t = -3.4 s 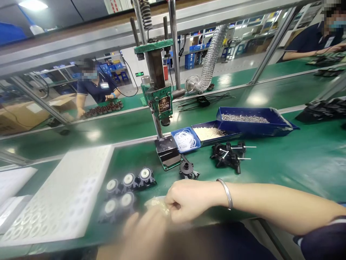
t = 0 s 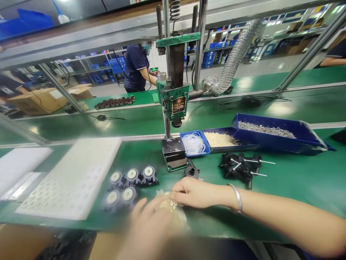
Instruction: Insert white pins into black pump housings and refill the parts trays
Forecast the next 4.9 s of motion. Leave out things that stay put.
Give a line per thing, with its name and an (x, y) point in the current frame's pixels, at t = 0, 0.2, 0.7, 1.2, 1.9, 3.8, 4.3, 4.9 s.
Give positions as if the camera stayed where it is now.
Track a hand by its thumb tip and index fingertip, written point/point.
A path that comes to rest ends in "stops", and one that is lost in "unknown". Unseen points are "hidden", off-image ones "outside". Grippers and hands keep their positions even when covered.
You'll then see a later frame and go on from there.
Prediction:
clear plastic bag of cream parts: (170, 207) (171, 208) (166, 203) (183, 221) outside hidden hidden (269, 237)
blue tray of metal pins: (273, 134) (273, 134) (273, 134) (273, 134) (273, 134) hidden hidden outside
left hand: (156, 223)/(160, 219) (156, 221)/(160, 220) (156, 224)/(159, 226) (183, 257)/(187, 252) outside unknown
right hand: (159, 200)/(171, 205) (157, 202)/(169, 213) (159, 213)/(176, 222) (183, 235)/(197, 238) (288, 247)/outside unknown

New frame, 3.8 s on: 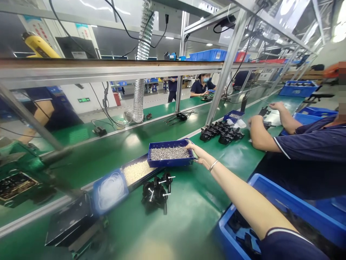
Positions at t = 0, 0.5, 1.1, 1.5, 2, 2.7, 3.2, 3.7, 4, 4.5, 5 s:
clear plastic bag of cream parts: hidden hidden outside (159, 256) outside outside outside outside outside stops

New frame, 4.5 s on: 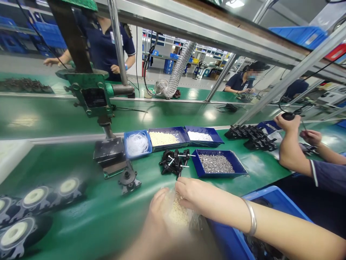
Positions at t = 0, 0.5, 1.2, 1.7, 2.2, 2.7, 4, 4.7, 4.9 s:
left hand: (169, 234)/(153, 196) (168, 234)/(154, 196) (177, 232)/(165, 203) (171, 226)/(165, 198) (172, 228)/(166, 200) (172, 227)/(166, 205) (171, 230)/(155, 196) stops
right hand: (172, 196)/(171, 201) (172, 196)/(171, 201) (169, 198)/(165, 198) (170, 202)/(168, 198) (174, 199)/(172, 205) (173, 210)/(174, 196) (175, 200)/(174, 202) (177, 204)/(169, 200) (177, 204)/(169, 196)

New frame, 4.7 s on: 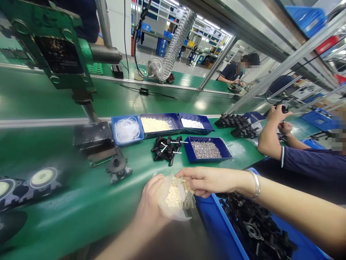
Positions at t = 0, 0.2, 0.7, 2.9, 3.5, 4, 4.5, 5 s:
clear plastic bag of cream parts: (175, 197) (176, 198) (175, 198) (180, 201) (180, 202) (180, 203) (179, 202) (181, 200)
left hand: (166, 213)/(150, 182) (164, 211)/(149, 182) (163, 210)/(151, 182) (166, 206)/(162, 185) (167, 204)/(155, 182) (165, 198)/(157, 183) (169, 205)/(167, 187) (167, 208)/(158, 183)
right hand: (170, 189)/(162, 185) (170, 189)/(162, 181) (169, 187)/(160, 186) (180, 187)/(167, 185) (186, 189)/(167, 185) (179, 193)/(169, 195) unknown

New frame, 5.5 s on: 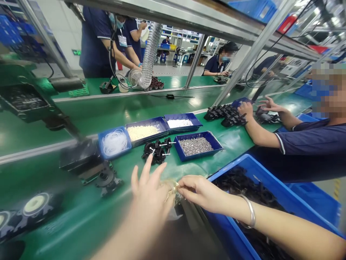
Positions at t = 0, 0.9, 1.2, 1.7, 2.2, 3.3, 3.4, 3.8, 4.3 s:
clear plastic bag of cream parts: (172, 196) (173, 199) (175, 203) (170, 204) (167, 200) (166, 203) (166, 203) (169, 203) (170, 207)
left hand: (155, 193)/(159, 192) (151, 195)/(152, 200) (155, 189)/(158, 187) (159, 183)/(162, 186) (155, 179)/(158, 183) (152, 180)/(154, 181) (151, 182)/(154, 181) (153, 187)/(156, 187) (155, 188)/(156, 190)
right hand: (166, 192)/(167, 199) (167, 192)/(167, 193) (167, 191)/(165, 192) (169, 189)/(166, 192) (165, 181)/(163, 184) (162, 182)/(159, 187) (163, 182)/(160, 187) (164, 182)/(160, 188) (163, 183)/(160, 190)

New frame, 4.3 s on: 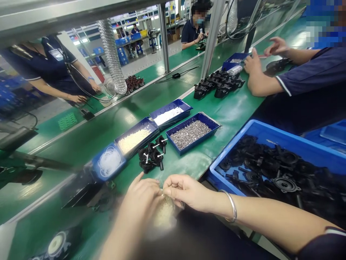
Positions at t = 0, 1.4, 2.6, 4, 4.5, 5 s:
clear plastic bag of cream parts: (164, 214) (163, 204) (143, 109) (136, 121) (138, 121) (129, 121)
left hand: (146, 197)/(148, 198) (161, 231)/(146, 197) (99, 115)/(111, 115) unknown
right hand: (149, 192)/(153, 197) (167, 233)/(147, 180) (131, 127)/(124, 112) (122, 123)/(120, 123) (123, 123)/(123, 122) (117, 124)/(118, 124)

